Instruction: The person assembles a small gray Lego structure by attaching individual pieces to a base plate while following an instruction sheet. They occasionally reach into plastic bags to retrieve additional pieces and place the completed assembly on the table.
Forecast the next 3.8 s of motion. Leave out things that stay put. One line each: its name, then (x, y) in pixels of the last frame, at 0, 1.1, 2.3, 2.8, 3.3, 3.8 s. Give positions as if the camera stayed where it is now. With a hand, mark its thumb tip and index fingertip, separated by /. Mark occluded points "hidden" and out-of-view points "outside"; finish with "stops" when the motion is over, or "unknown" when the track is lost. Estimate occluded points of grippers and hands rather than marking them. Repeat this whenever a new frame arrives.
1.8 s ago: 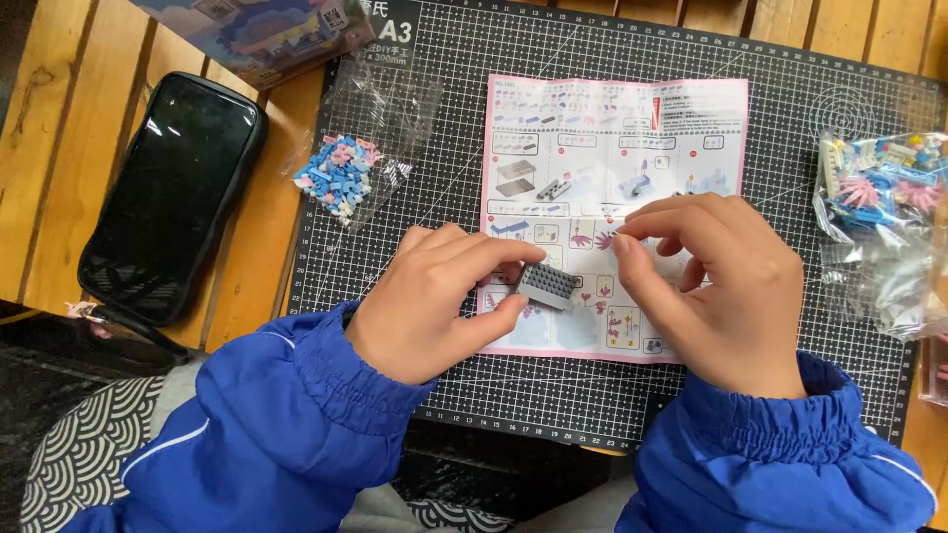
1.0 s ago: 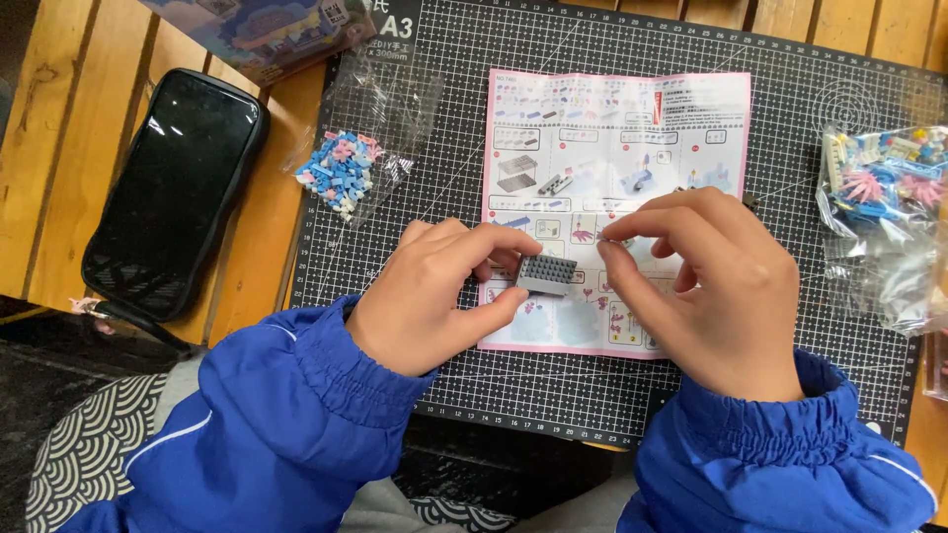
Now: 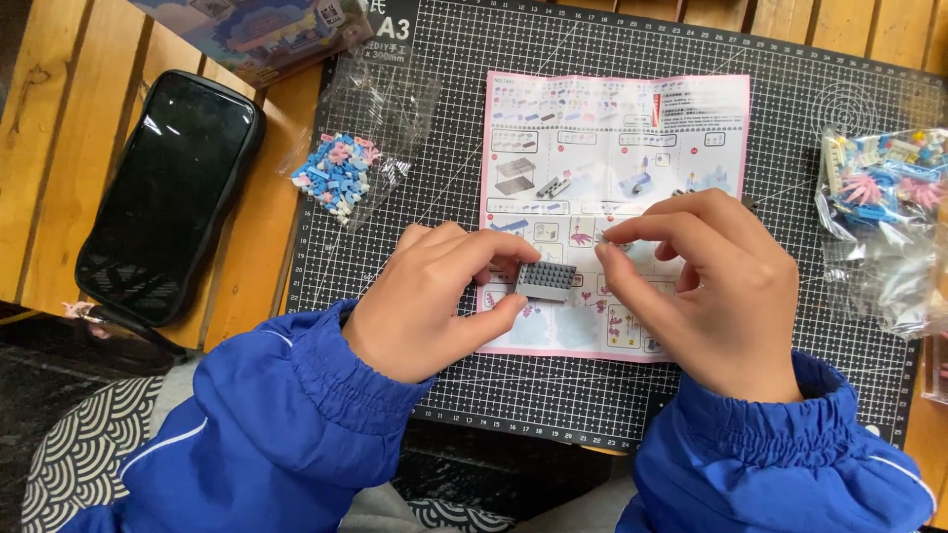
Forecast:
right hand: (602, 241)/(612, 241) (683, 232)/(692, 227) (602, 251)/(584, 232) (731, 217)/(729, 203) (729, 201)/(726, 188) (675, 198)/(685, 189)

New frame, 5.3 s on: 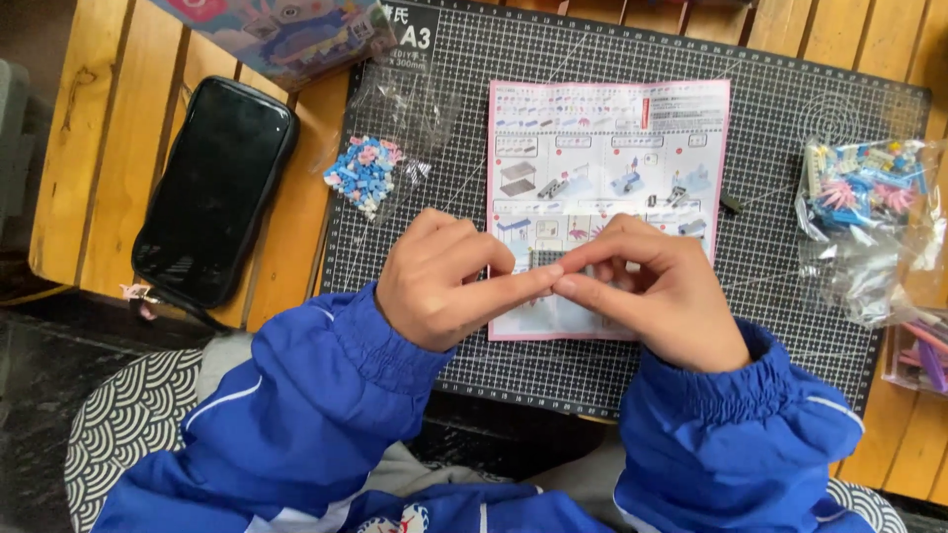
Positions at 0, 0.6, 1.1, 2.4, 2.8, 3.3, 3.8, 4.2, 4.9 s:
small gray brick: (557, 277) (533, 262) (530, 258) hidden hidden hidden hidden hidden hidden
left hand: (525, 266)/(557, 266) (533, 291)/(526, 249) (531, 284)/(523, 251) (532, 288)/(527, 254) (531, 283)/(526, 256) (532, 286)/(524, 251) stops
right hand: (563, 283)/(560, 269) (544, 260)/(546, 250) (542, 256)/(543, 248) (649, 223)/(642, 218) (652, 255)/(646, 239) (556, 252)/(558, 254) (549, 261)/(548, 253) stops

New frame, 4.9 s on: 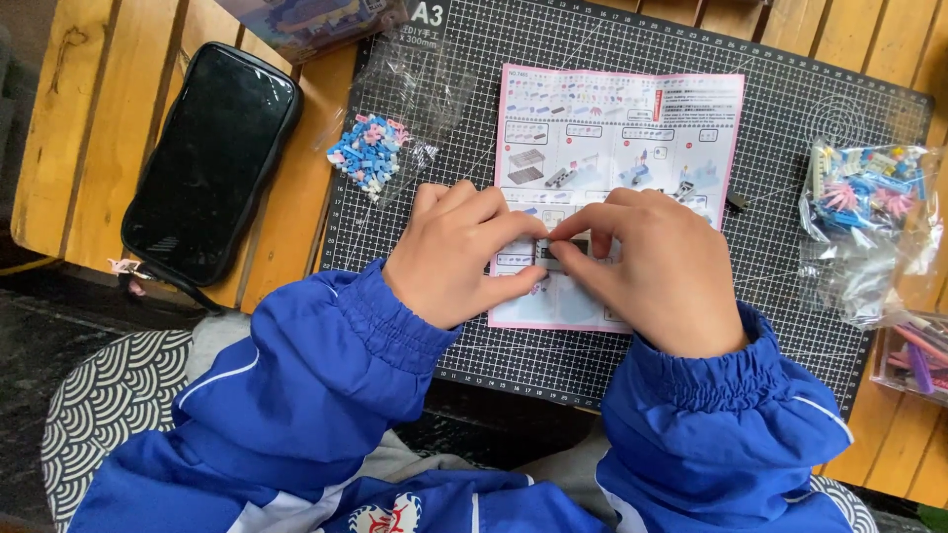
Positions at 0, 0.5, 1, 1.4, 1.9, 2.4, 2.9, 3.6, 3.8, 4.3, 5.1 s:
small gray brick: (660, 195) (660, 195) (660, 195) (660, 195) (660, 195) (648, 198) (559, 241) stops
right hand: (558, 246)/(561, 241) (559, 243)/(562, 244) (567, 256)/(565, 230) (728, 207)/(721, 206) (691, 205)/(688, 195) (655, 199)/(657, 198) (569, 244)/(568, 237) (569, 242)/(567, 237) (569, 242)/(567, 239) stops

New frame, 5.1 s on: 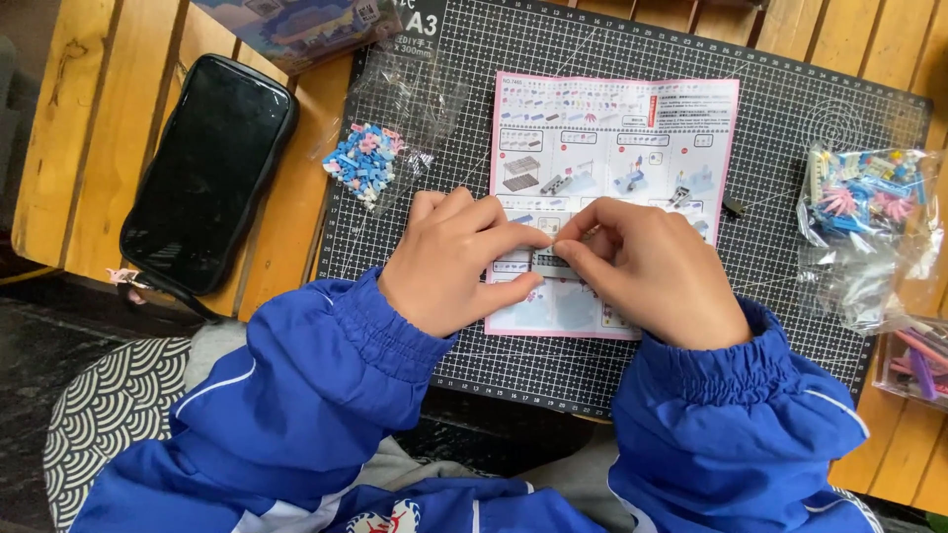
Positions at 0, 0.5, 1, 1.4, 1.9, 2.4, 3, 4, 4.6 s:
left hand: (539, 275)/(544, 243) (542, 274)/(546, 242) (541, 276)/(548, 242) (538, 276)/(545, 247) (539, 277)/(543, 243) (539, 277)/(541, 240) (539, 276)/(539, 241) (541, 282)/(546, 221) (547, 280)/(549, 256)
right hand: (564, 249)/(565, 251) (567, 261)/(567, 248) (565, 258)/(567, 253) (736, 222)/(731, 215) (721, 236)/(719, 237) (705, 238)/(712, 239) (693, 239)/(692, 242) (802, 320)/(903, 212) (893, 260)/(912, 205)

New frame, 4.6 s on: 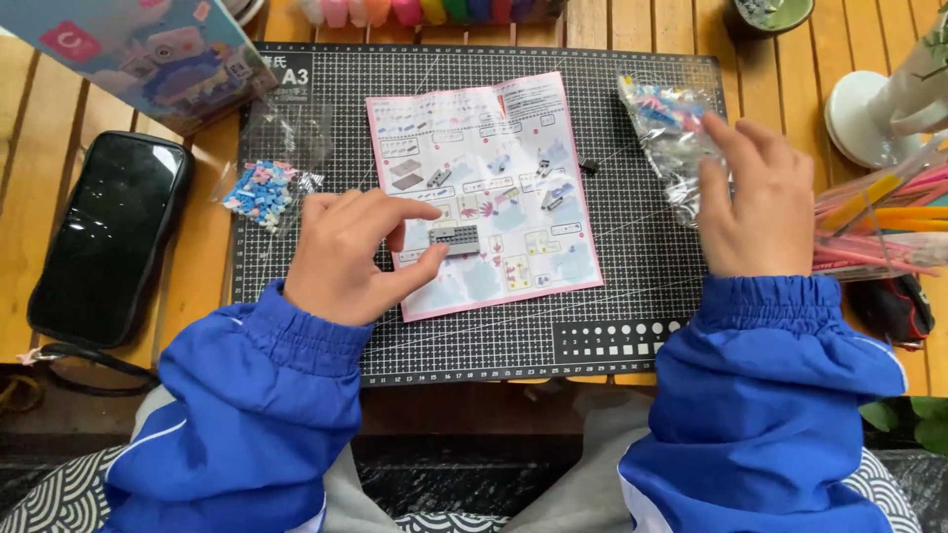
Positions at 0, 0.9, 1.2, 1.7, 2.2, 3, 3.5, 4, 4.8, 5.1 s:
large clear bag of blue, pink and white bricks: (671, 133) (471, 201) (467, 197) (464, 219) (459, 216) (452, 221) (403, 181) (422, 189) (433, 219) (436, 221)
left hand: (441, 247)/(436, 223) (426, 215)/(411, 129) (423, 203)/(410, 132) (431, 219)/(413, 155) (427, 216)/(410, 153) (423, 214)/(414, 165) (364, 184)/(353, 144) (380, 193)/(344, 150) (400, 211)/(404, 162) (402, 212)/(414, 169)
right hand: (712, 159)/(710, 116) (576, 161)/(666, 105) (534, 216)/(536, 188) (496, 231)/(492, 201) (488, 229)/(496, 213) (476, 233)/(488, 230) (552, 187)/(560, 175) (517, 221)/(506, 204) (460, 241)/(442, 230) (456, 239)/(453, 227)

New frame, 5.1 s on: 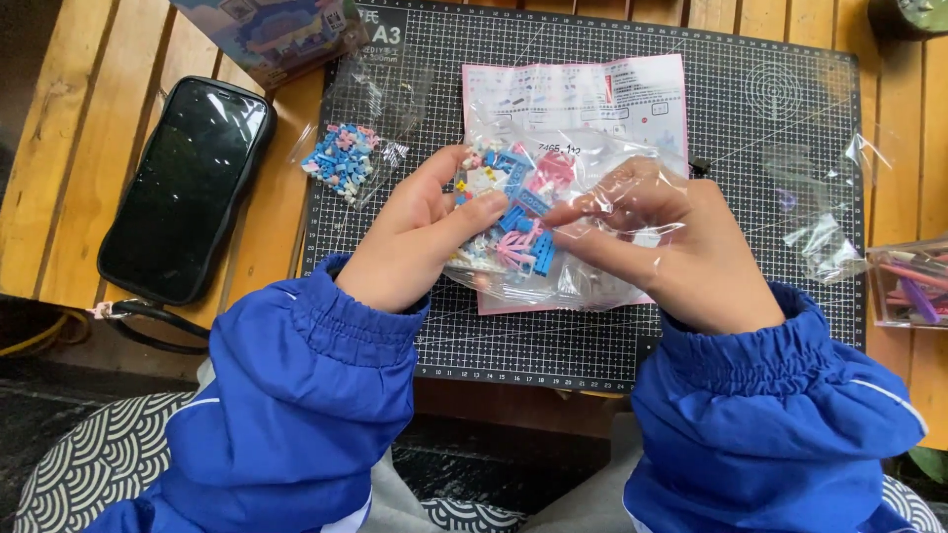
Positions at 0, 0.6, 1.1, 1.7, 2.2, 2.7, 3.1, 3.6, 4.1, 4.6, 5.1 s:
large clear bag of blue, pink and white bricks: (533, 212) (533, 216) (539, 222) (529, 203) (454, 130) (605, 146) (822, 145) (787, 155) stops
tiny gray piece: hidden hidden hidden hidden (574, 222) (574, 222) (574, 222) (574, 222) (570, 223) (545, 226) (536, 224)
left hand: (502, 199)/(514, 150) (505, 205)/(485, 138) (512, 211)/(509, 164) (495, 193)/(502, 143) (420, 136)/(418, 93) (563, 218)/(545, 136) (521, 239)/(514, 168) (526, 256)/(520, 205) (524, 245)/(516, 209) (524, 236)/(524, 204) (522, 243)/(518, 209)
right hand: (556, 235)/(550, 221) (546, 245)/(603, 271) (549, 251)/(549, 234) (574, 214)/(578, 206) (638, 185)/(639, 181) (677, 183)/(681, 157) (913, 123)/(897, 137) (783, 166)/(800, 137) (575, 223)/(576, 206) (550, 220)/(556, 207) (543, 220)/(543, 207)

